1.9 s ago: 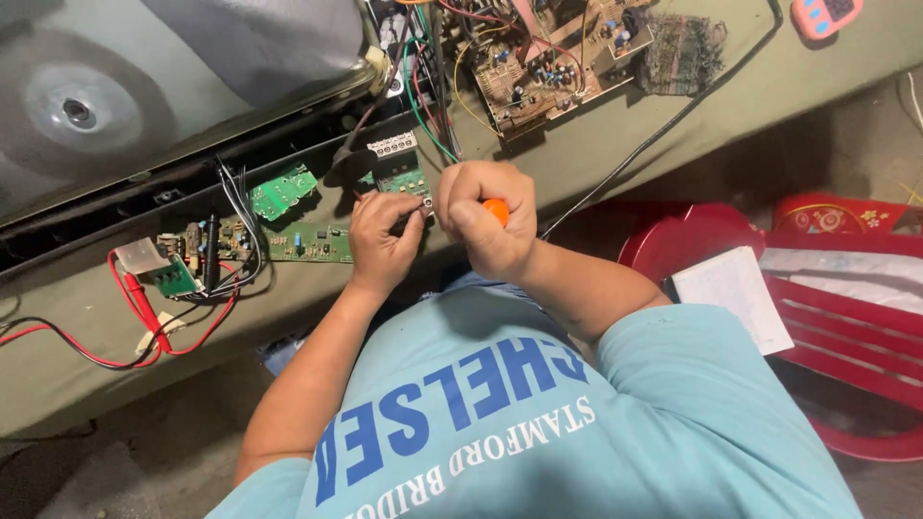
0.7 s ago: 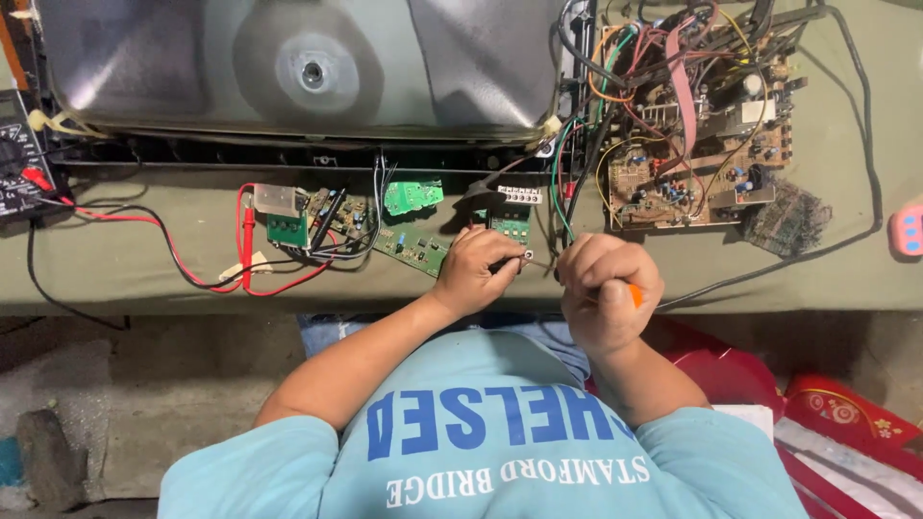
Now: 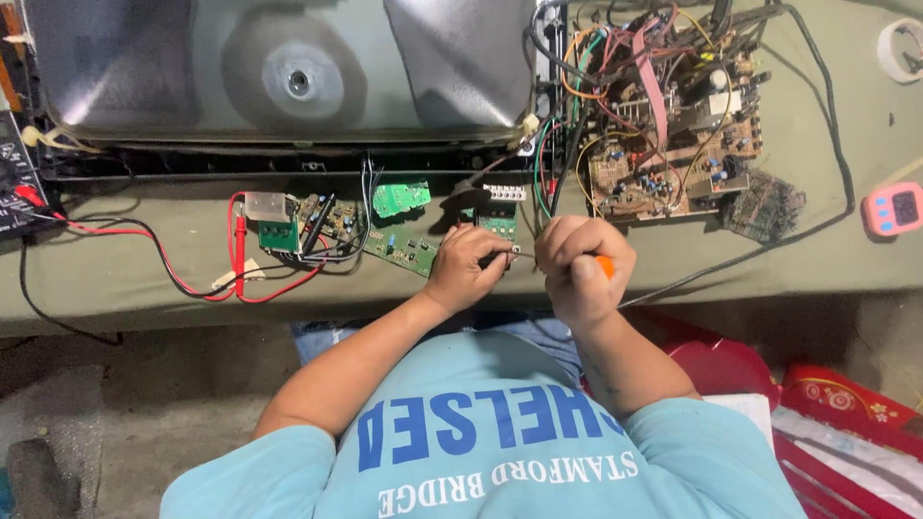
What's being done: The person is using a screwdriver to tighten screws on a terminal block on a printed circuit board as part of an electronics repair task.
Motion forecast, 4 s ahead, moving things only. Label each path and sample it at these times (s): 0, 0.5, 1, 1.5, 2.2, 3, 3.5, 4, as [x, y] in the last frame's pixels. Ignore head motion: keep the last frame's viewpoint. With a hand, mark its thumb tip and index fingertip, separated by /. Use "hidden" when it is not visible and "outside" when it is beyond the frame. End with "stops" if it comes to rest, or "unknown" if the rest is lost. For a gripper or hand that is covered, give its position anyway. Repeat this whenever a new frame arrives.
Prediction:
orange and black screwdriver: [575, 262] [565, 301] [559, 302] [554, 281] [575, 270] [566, 268] [573, 282] [558, 293]
left hand: [510, 253]/[512, 249] [482, 246]/[477, 206] [475, 243]/[479, 211] [482, 245]/[476, 209] [466, 247]/[472, 205] [449, 234]/[465, 199] [438, 221]/[461, 195] [512, 262]/[514, 258]
right hand: [578, 265]/[558, 270] [598, 315]/[574, 304] [606, 315]/[574, 297] [610, 289]/[576, 278] [660, 268]/[619, 260] [647, 264]/[604, 265] [648, 286]/[608, 283] [560, 285]/[553, 302]

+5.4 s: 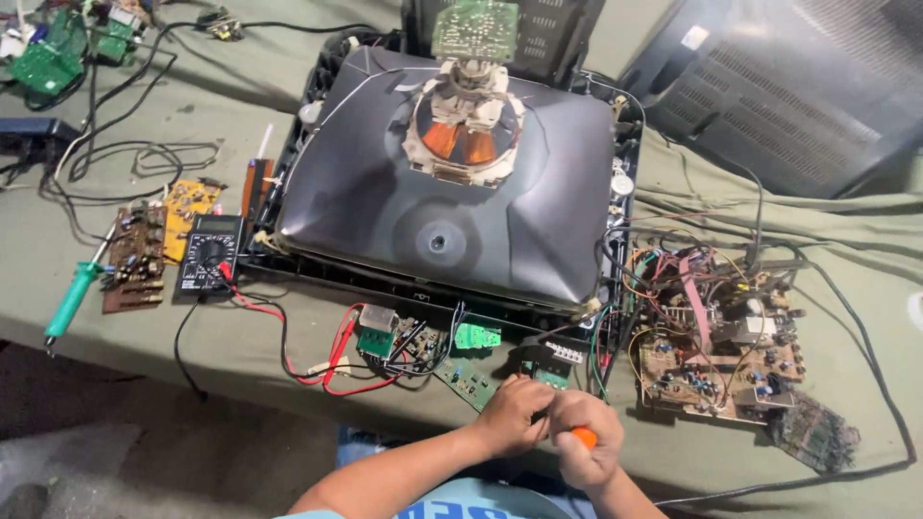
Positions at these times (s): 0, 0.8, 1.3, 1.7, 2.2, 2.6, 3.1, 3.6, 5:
orange and black screwdriver: [574, 432] [600, 421] [596, 432] [599, 431] [593, 429] [595, 424] [598, 424] [598, 432] [600, 424]
right hand: [561, 431]/[560, 435] [593, 434]/[594, 440] [576, 430]/[577, 438] [584, 427]/[578, 434] [581, 427]/[575, 431] [584, 432]/[575, 434] [587, 443]/[579, 443] [587, 447]/[574, 444] [593, 426]/[578, 433]

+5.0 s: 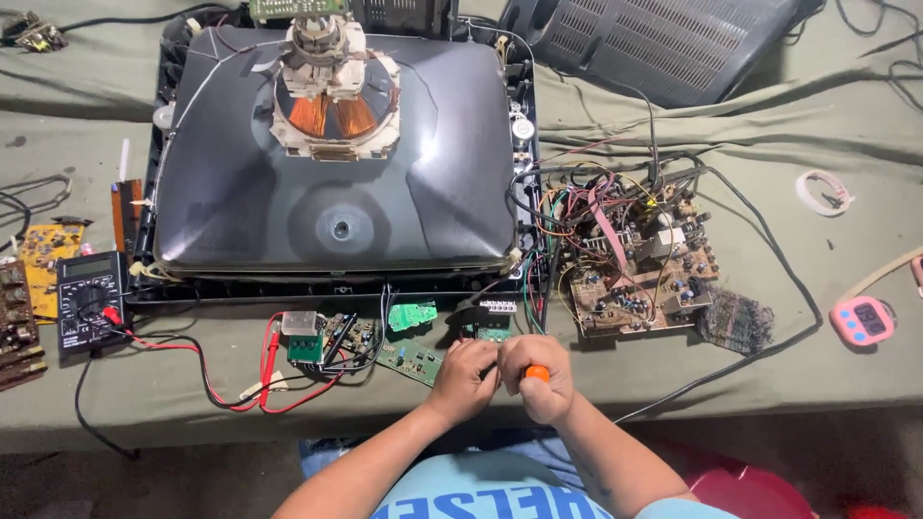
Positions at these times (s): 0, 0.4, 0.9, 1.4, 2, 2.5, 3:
orange and black screwdriver: [528, 372] [533, 371] [535, 388] [537, 393] [545, 387] [603, 369] [622, 368]
right hand: [520, 376]/[512, 386] [528, 393]/[531, 394] [527, 415]/[526, 410] [527, 417]/[529, 412] [542, 421]/[529, 410] [658, 366]/[613, 367] [698, 356]/[641, 352]

